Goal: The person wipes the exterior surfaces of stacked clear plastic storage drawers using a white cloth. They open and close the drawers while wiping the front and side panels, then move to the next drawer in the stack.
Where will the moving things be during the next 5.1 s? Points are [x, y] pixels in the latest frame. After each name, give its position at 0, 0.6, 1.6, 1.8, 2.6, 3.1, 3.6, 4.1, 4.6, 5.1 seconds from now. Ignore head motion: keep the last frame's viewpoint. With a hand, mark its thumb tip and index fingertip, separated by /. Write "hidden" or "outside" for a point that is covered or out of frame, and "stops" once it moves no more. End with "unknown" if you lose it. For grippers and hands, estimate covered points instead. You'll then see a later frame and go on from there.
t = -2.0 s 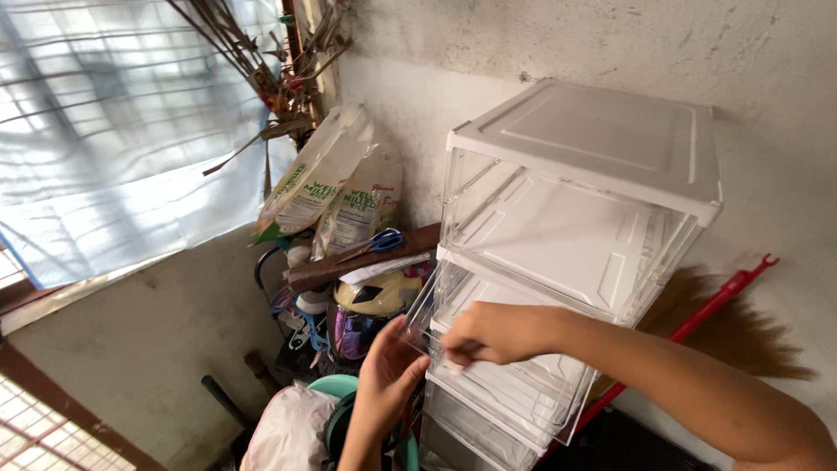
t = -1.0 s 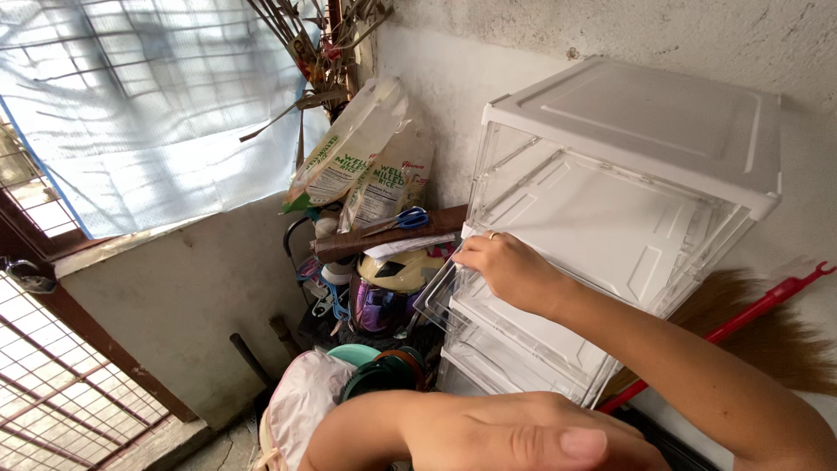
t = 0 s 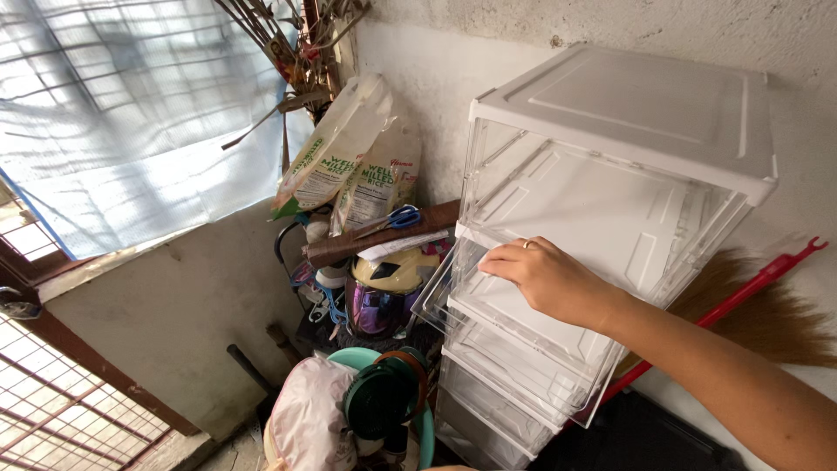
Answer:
white cloth: [487, 263] [492, 273] [462, 307] [510, 329] [660, 337] [661, 290] hidden hidden hidden hidden
clear plastic drawer door: [521, 324] [521, 324] [529, 328] [531, 328] [550, 298] [563, 229] [561, 225] [576, 215] [581, 206] [573, 205]
left hand: [526, 464]/outside [420, 349]/[410, 326] [433, 317]/[428, 292] [434, 317]/[429, 290] [415, 274]/[413, 249] [501, 230]/[452, 142] [494, 204]/[459, 141] [519, 200]/[466, 130] [530, 173]/[477, 124] [534, 168]/[477, 119]
right hand: [515, 272]/[485, 267] [512, 287]/[473, 278] [510, 324]/[456, 313] [566, 350]/[497, 348] [627, 364]/[606, 325] [620, 286]/[654, 280] [627, 273]/[656, 279] [641, 258]/[695, 237] [621, 319]/[609, 293] [596, 278]/[585, 271]

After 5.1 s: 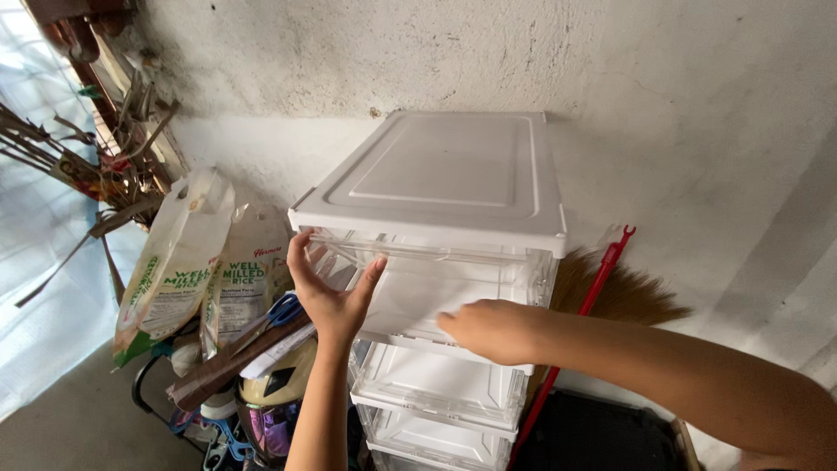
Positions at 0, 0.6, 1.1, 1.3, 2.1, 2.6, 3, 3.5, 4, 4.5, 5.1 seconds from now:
white cloth: hidden hidden hidden [494, 351] [471, 326] [456, 311] [462, 350] [403, 336] [377, 322] [370, 327] [369, 339]
left hand: [382, 261]/[308, 231] [382, 260]/[307, 232] [383, 260]/[308, 231] [382, 260]/[307, 232] [382, 262]/[306, 233] [380, 263]/[305, 233] [379, 262]/[304, 231] [361, 258]/[309, 229] [355, 258]/[298, 214] [356, 257]/[313, 218] [356, 260]/[327, 225]
right hand: [479, 339]/[468, 335] [520, 345]/[500, 341] [516, 346]/[508, 344] [509, 329]/[488, 329] [501, 330]/[491, 333] [471, 341]/[455, 334] [477, 362]/[457, 343] [402, 343]/[403, 330] [386, 332]/[370, 324] [366, 315]/[359, 317] [365, 344]/[356, 331]

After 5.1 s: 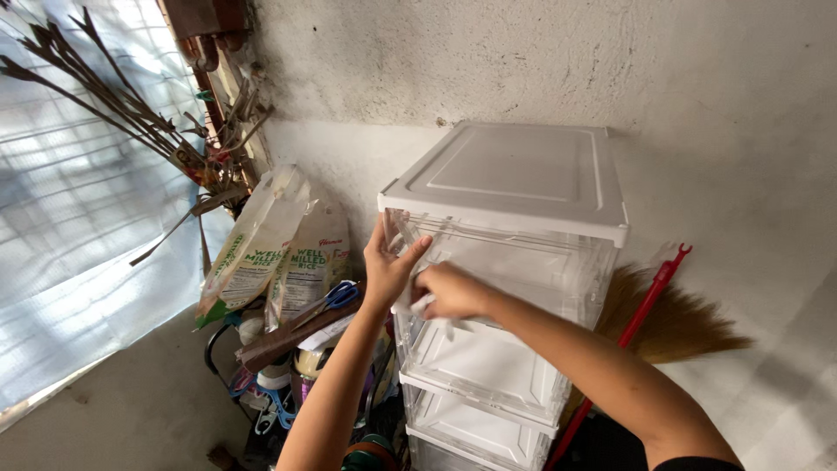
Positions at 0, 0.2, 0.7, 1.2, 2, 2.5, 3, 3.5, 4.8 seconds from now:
white cloth: [428, 313] [408, 302] [419, 314] [440, 317] [432, 316] [409, 311] [438, 315] [414, 317] [463, 314]
right hand: [424, 317]/[416, 305] [405, 303]/[405, 299] [426, 313]/[419, 313] [453, 314]/[444, 321] [443, 315]/[430, 309] [407, 310]/[403, 314] [456, 309]/[438, 314] [425, 311]/[411, 320] [468, 306]/[457, 309]

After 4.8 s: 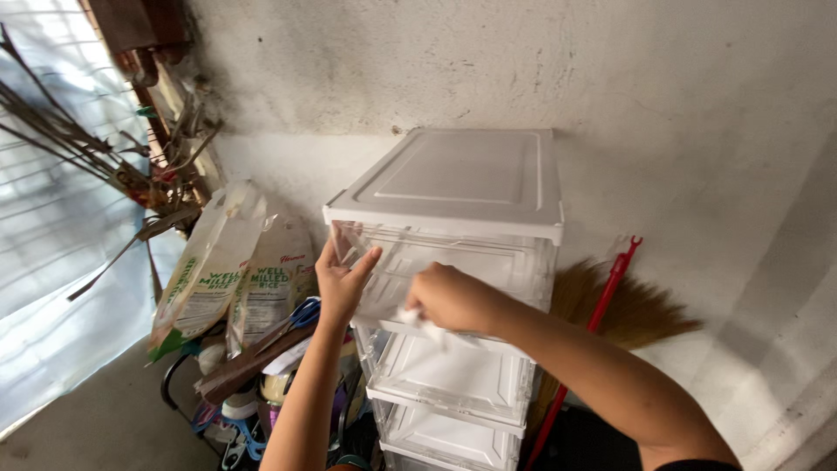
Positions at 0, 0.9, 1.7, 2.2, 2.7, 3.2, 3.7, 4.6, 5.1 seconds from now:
white cloth: [421, 323] [440, 336] hidden hidden [491, 339] hidden hidden [504, 402] [513, 406]
clear plastic drawer door: [441, 283] [432, 283] [431, 281] [429, 282] [430, 281] [430, 280] [431, 282] [423, 291] [414, 305]
left hand: [377, 250]/[355, 224] [371, 248]/[348, 223] [371, 246]/[342, 215] [372, 247]/[342, 214] [373, 246]/[348, 218] [373, 245]/[346, 216] [372, 247]/[342, 216] [360, 250]/[342, 230] [359, 258]/[330, 229]
right hand: [426, 315]/[415, 318] [444, 332]/[440, 333] [527, 336]/[532, 339] [515, 323]/[518, 323] [515, 332]/[522, 333] [532, 325]/[529, 331] [533, 331]/[533, 338] [548, 406]/[508, 398] unknown

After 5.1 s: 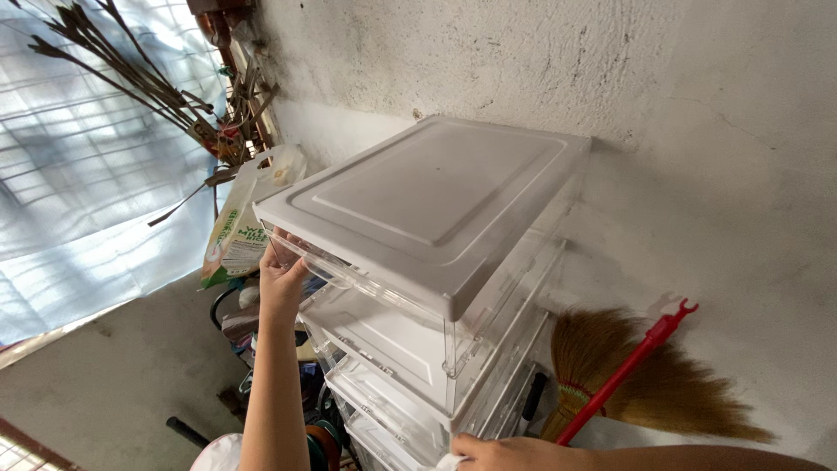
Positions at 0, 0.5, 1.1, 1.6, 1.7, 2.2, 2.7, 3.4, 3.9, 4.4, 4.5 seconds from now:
white cloth: [429, 470] outside hidden hidden hidden [339, 320] [319, 344] [304, 326] stops
clear plastic drawer door: [369, 319] [370, 323] [386, 309] stops

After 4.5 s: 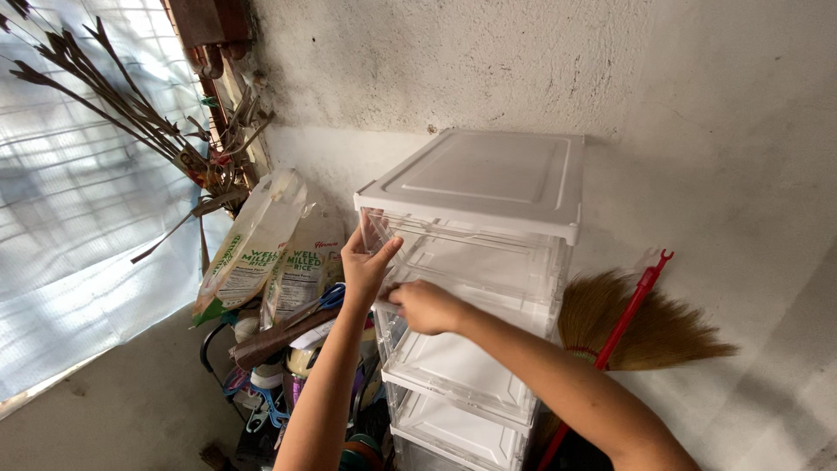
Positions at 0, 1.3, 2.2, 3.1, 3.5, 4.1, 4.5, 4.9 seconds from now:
white cloth: [387, 306] [387, 304] [426, 282] [427, 284] [431, 289] [410, 295] [408, 291] [401, 299]
left hand: [398, 240]/[372, 209] [400, 241]/[379, 212] [386, 278]/[388, 271] [386, 285]/[382, 279] [410, 285]/[383, 269] [416, 237]/[375, 213] stops
right hand: [400, 313]/[393, 308] [402, 304]/[393, 307] [448, 282]/[422, 256] [448, 281]/[432, 269] [446, 282]/[433, 274] [421, 288]/[406, 280] [429, 285]/[400, 284] [412, 290]/[396, 282]

